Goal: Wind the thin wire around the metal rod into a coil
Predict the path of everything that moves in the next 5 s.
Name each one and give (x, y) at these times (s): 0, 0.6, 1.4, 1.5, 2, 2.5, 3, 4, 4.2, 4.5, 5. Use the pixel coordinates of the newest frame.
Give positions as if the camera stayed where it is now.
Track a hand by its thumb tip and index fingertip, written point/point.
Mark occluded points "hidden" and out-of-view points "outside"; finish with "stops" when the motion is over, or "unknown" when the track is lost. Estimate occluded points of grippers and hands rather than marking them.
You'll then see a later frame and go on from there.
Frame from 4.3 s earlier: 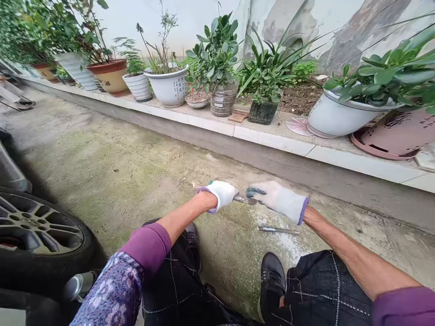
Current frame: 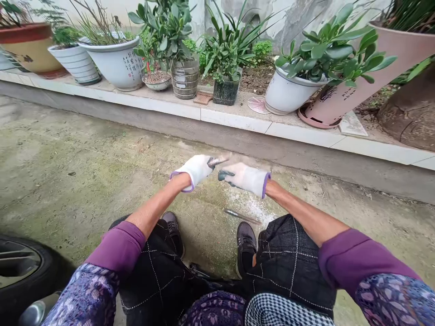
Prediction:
thick rod wound with wire: (211, 163) (208, 161) (210, 172) (217, 172) (212, 173) (207, 167) (208, 161) (210, 159) (209, 166) (217, 172) (213, 175)
left hand: (213, 170)/(212, 171) (208, 169)/(206, 170) (205, 172)/(206, 173) (215, 175)/(214, 177) (206, 172)/(207, 173) (203, 168)/(205, 169) (207, 167)/(207, 168) (214, 166)/(215, 166) (204, 168)/(205, 168) (216, 180)/(214, 180) (211, 180)/(211, 179)
right hand: (223, 177)/(221, 182) (221, 178)/(218, 182) (225, 168)/(222, 172) (231, 162)/(227, 165) (226, 168)/(222, 170) (222, 176)/(220, 180) (220, 177)/(219, 182) (225, 168)/(222, 171) (219, 174)/(217, 178) (226, 163)/(224, 167) (229, 164)/(223, 166)

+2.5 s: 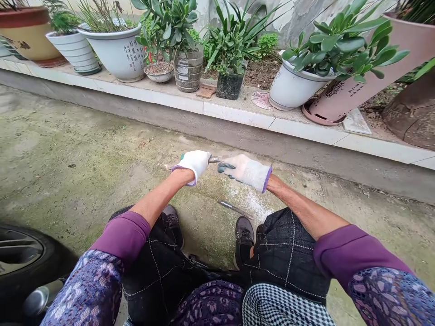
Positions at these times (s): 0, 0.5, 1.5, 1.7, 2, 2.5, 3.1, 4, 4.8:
thick rod wound with wire: (209, 160) (209, 154) (212, 152) (210, 160) (218, 165) (214, 169) (218, 168) (210, 156) (212, 166)
left hand: (205, 161)/(206, 163) (209, 161)/(209, 162) (216, 160)/(217, 160) (205, 162)/(207, 162) (217, 173)/(215, 173) (213, 173)/(212, 173) (217, 172)/(217, 173) (211, 162)/(210, 163) (206, 168)/(208, 170)
right hand: (224, 169)/(221, 174) (221, 170)/(220, 175) (227, 162)/(223, 165) (221, 168)/(219, 171) (228, 157)/(226, 160) (231, 158)/(225, 160) (235, 154)/(230, 156) (222, 170)/(219, 175) (225, 162)/(223, 167)

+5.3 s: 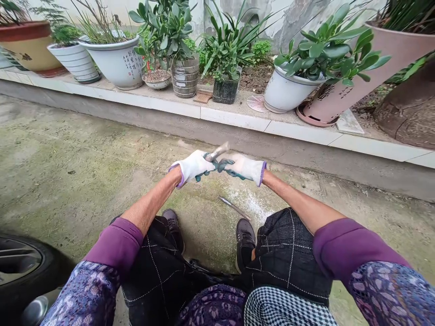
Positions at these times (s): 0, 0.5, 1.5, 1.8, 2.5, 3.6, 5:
thick rod wound with wire: (210, 158) (220, 170) (216, 157) (211, 156) (204, 165) (216, 162) (200, 163)
left hand: (217, 169)/(217, 168) (219, 178)/(217, 179) (226, 160)/(227, 169) (220, 163)/(217, 167) (202, 170)/(201, 167) (221, 170)/(219, 171) (203, 171)/(202, 171)
right hand: (223, 170)/(220, 172) (228, 161)/(225, 164) (227, 147)/(233, 155) (225, 168)/(224, 172) (223, 176)/(222, 179) (228, 171)/(225, 174) (223, 171)/(221, 176)

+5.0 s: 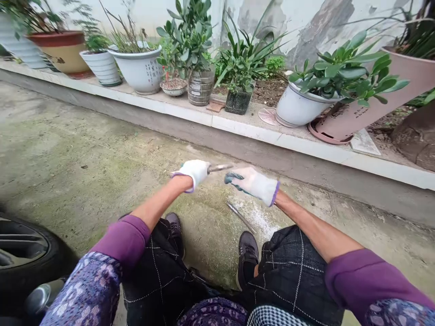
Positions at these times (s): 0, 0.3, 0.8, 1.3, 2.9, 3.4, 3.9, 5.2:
thick rod wound with wire: (209, 168) (221, 185) (218, 165) (230, 192) (226, 192) (223, 167) (242, 183) (234, 162)
left hand: (211, 177)/(211, 177) (225, 196)/(223, 195) (227, 177)/(223, 177) (222, 200)/(219, 199) (217, 193)/(217, 195) (221, 179)/(221, 180) (244, 190)/(239, 189) (236, 171)/(233, 170)
right hand: (232, 179)/(229, 184) (235, 179)/(234, 183) (229, 176)/(231, 182) (240, 184)/(240, 186) (231, 183)/(231, 186) (229, 180)/(226, 186) (259, 177)/(252, 179) (248, 174)/(243, 176)

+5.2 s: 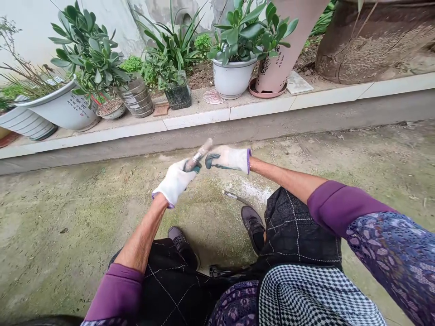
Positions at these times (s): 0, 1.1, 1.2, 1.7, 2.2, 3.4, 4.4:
thick rod wound with wire: (194, 161) (188, 174) (193, 174) (190, 170) (197, 172) (196, 176) (198, 176)
left hand: (198, 169)/(197, 168) (189, 178)/(190, 177) (190, 179)/(191, 178) (189, 175)/(190, 174) (200, 177)/(200, 177) (193, 179)/(194, 180) (196, 179)/(196, 178)

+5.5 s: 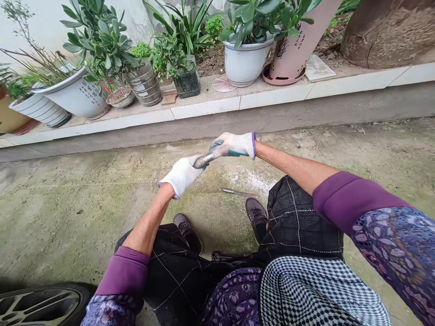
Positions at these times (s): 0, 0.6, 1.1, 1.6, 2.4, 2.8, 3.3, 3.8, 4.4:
thick rod wound with wire: (200, 162) (206, 168) (195, 159) (200, 168) (193, 149) (207, 166) (192, 148) (193, 151) (194, 152)
left hand: (204, 166)/(204, 165) (203, 171)/(203, 170) (196, 162)/(196, 163) (201, 170)/(200, 171) (199, 152)/(197, 146) (212, 174)/(207, 171) (199, 143)/(205, 142) (202, 146)/(201, 148) (202, 146)/(203, 146)
right hand: (214, 154)/(212, 158) (215, 152)/(213, 156) (208, 166)/(207, 169) (211, 158)/(209, 161) (212, 157)/(211, 161) (217, 152)/(213, 156) (210, 155)/(205, 157) (195, 149)/(199, 148) (188, 141)/(200, 144)

